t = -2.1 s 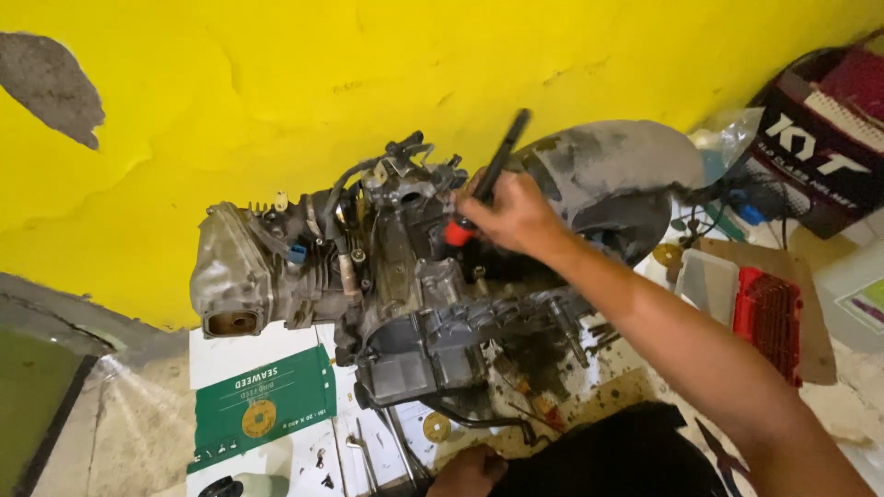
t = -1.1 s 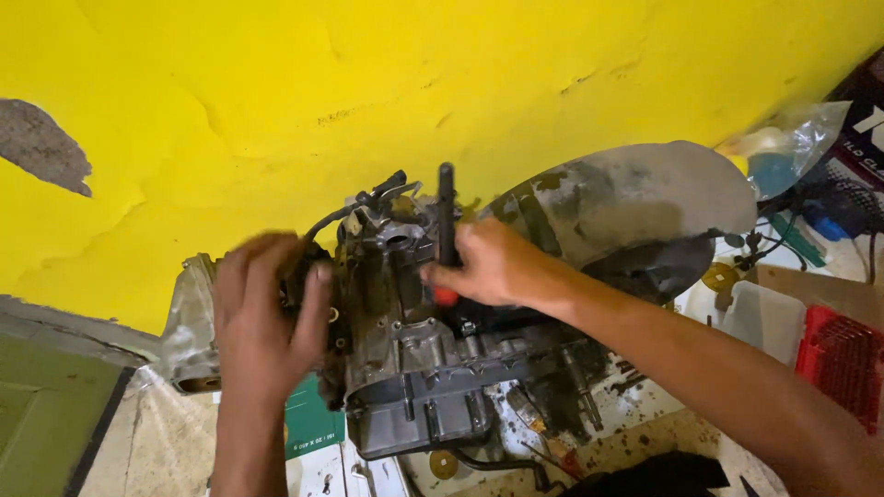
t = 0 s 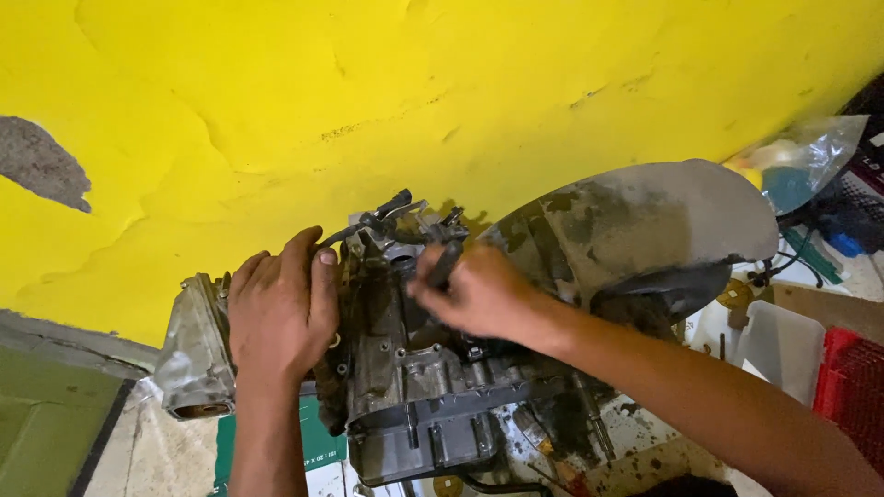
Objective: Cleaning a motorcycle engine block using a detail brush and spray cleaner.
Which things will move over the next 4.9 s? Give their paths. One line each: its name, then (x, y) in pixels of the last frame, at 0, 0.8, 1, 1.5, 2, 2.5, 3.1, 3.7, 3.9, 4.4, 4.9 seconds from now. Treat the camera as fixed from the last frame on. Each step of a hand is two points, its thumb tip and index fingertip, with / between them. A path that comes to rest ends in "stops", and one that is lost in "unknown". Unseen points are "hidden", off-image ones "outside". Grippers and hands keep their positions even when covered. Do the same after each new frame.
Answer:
black detail brush with red collar: (437, 276) (442, 283) (445, 292) (589, 360) outside (572, 496) stops
spray bottle of green cleaner: outside outside outside outside outside outside outside outside (535, 462) (534, 390) (530, 390)
left hand: (323, 256)/(315, 236) (320, 257)/(313, 239) (320, 261)/(311, 240) (329, 264)/(315, 244) (326, 313)/(299, 268) outside outside outside/(490, 484) (567, 470)/(533, 415) (602, 428)/(559, 379) (568, 420)/(551, 385)
right hand: (414, 311)/(448, 313) (426, 314)/(434, 305) (432, 327)/(438, 317) (519, 338)/(521, 330) (553, 490)/(552, 491) (567, 464)/(554, 467) outside outside/(435, 458) (481, 409)/(475, 390) (466, 329)/(461, 262) (464, 316)/(451, 275)

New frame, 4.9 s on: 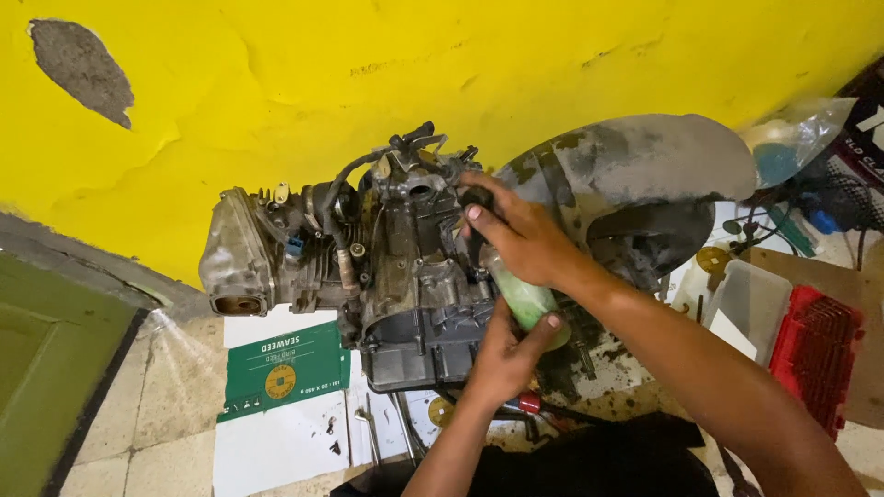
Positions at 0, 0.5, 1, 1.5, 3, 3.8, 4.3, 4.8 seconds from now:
spray bottle of green cleaner: (522, 287) (530, 293) (540, 304) (544, 312) (511, 292) (528, 304) (541, 308) (534, 293)
left hand: (554, 315)/(541, 295) (560, 332)/(549, 302) (579, 343)/(567, 321) (577, 351)/(571, 324) (541, 311)/(532, 294) (554, 333)/(552, 317) (575, 353)/(570, 326) (573, 361)/(565, 323)
right hand: (470, 211)/(459, 184) (486, 219)/(471, 185) (486, 233)/(471, 211) (493, 241)/(483, 214) (460, 218)/(464, 171) (485, 232)/(476, 198) (494, 242)/(474, 208) (481, 225)/(461, 204)

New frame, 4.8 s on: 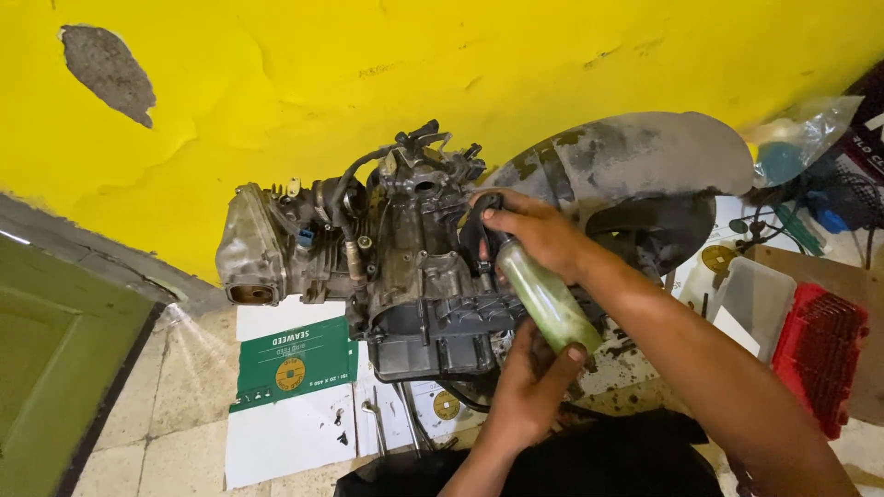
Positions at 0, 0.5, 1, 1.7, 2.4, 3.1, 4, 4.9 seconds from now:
spray bottle of green cleaner: (539, 290) (510, 295) (478, 292) (470, 304) (457, 358) (441, 366) (503, 308) (538, 304)
left hand: (576, 356)/(569, 319) (554, 348)/(548, 318) (518, 335)/(513, 311) (513, 337)/(506, 313) (536, 382)/(536, 350) (528, 390)/(529, 361) (546, 347)/(549, 323) (554, 350)/(555, 323)
right hand: (487, 222)/(467, 202) (462, 229)/(447, 194) (444, 218)/(435, 180) (439, 219)/(435, 182) (426, 279)/(414, 238) (428, 284)/(415, 254) (474, 222)/(465, 190) (481, 236)/(474, 205)

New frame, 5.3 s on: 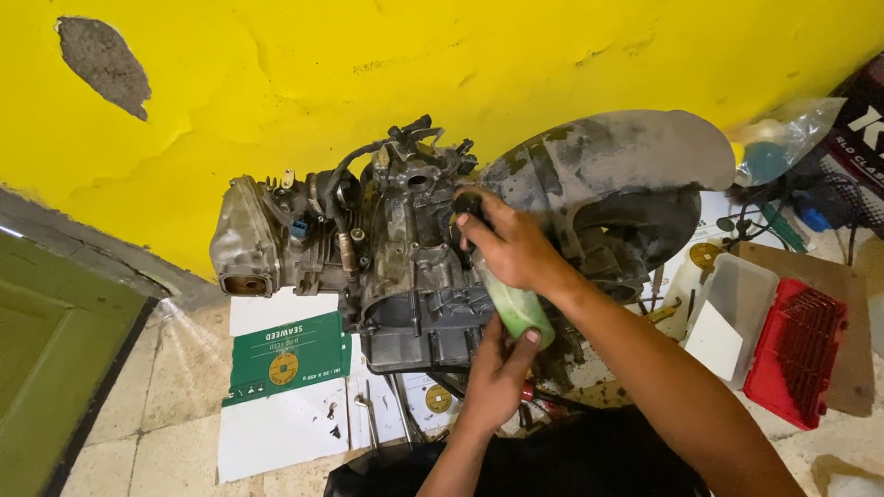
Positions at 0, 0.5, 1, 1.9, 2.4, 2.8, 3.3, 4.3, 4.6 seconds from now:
spray bottle of green cleaner: (508, 287) (515, 302) (382, 401) (269, 435) stops
paintbrush with orange and yellow handle: hidden hidden (515, 358) (531, 350) (514, 361) (503, 237) (431, 197) (415, 206) (423, 199)
left hand: (531, 337)/(529, 310) (539, 346)/(531, 320) (418, 427)/(413, 401) (306, 436)/(286, 432) (334, 442)/(313, 453) (357, 383)/(346, 375) (363, 373)/(368, 364) stops
right hand: (465, 221)/(453, 198) (469, 239)/(463, 199) (596, 403)/(582, 402) (544, 372)/(547, 352) (514, 373)/(513, 357) (488, 252)/(486, 235) (412, 210)/(403, 197) (399, 213)/(392, 202) (403, 213)/(394, 202)

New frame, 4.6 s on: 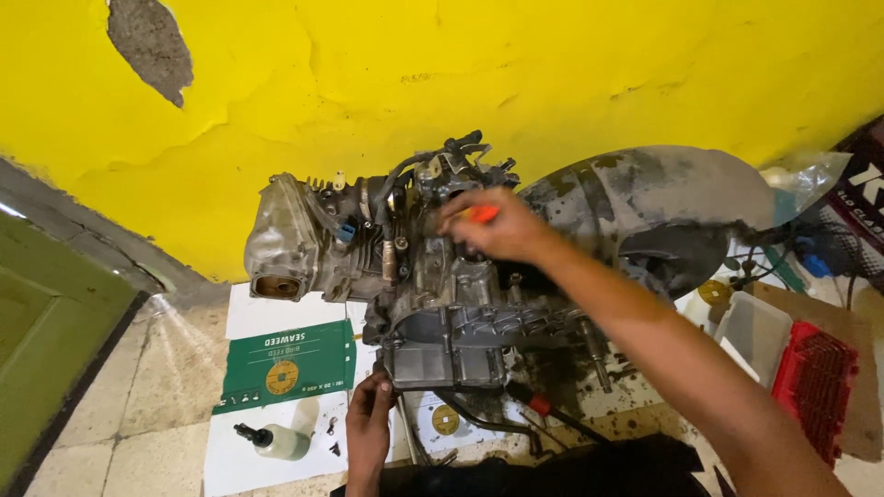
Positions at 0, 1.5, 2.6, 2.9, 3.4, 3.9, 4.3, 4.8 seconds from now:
paintbrush with orange and yellow handle: (466, 217) (462, 217) (462, 218) (441, 218) (460, 216) (461, 218) (453, 219) (457, 197)
right hand: (451, 229)/(441, 217) (448, 239)/(443, 233) (446, 236)/(446, 232) (437, 230)/(433, 215) (441, 241)/(432, 229) (443, 248)/(444, 237) (439, 230)/(443, 236) (435, 216)/(448, 215)

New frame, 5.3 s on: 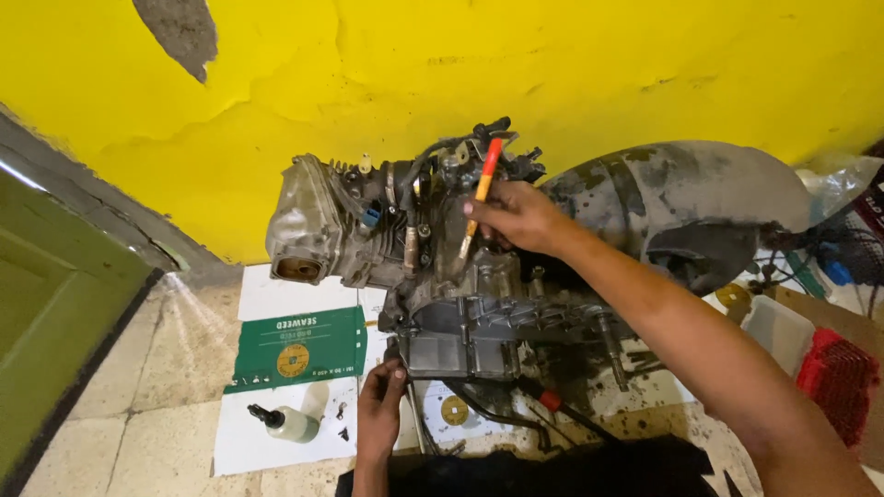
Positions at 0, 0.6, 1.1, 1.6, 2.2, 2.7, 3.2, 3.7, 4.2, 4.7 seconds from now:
paintbrush with orange and yellow handle: (478, 204) (462, 208) (464, 209) (482, 190) (495, 209) (485, 221) (477, 206) (494, 186) (493, 210) (465, 201)
right hand: (468, 209)/(468, 214) (454, 220)/(458, 223) (456, 223)/(455, 223) (469, 210)/(469, 211) (476, 224)/(470, 215) (485, 222)/(475, 211) (464, 214)/(459, 202) (465, 205)/(462, 204) (472, 220)/(465, 216) (458, 214)/(456, 209)

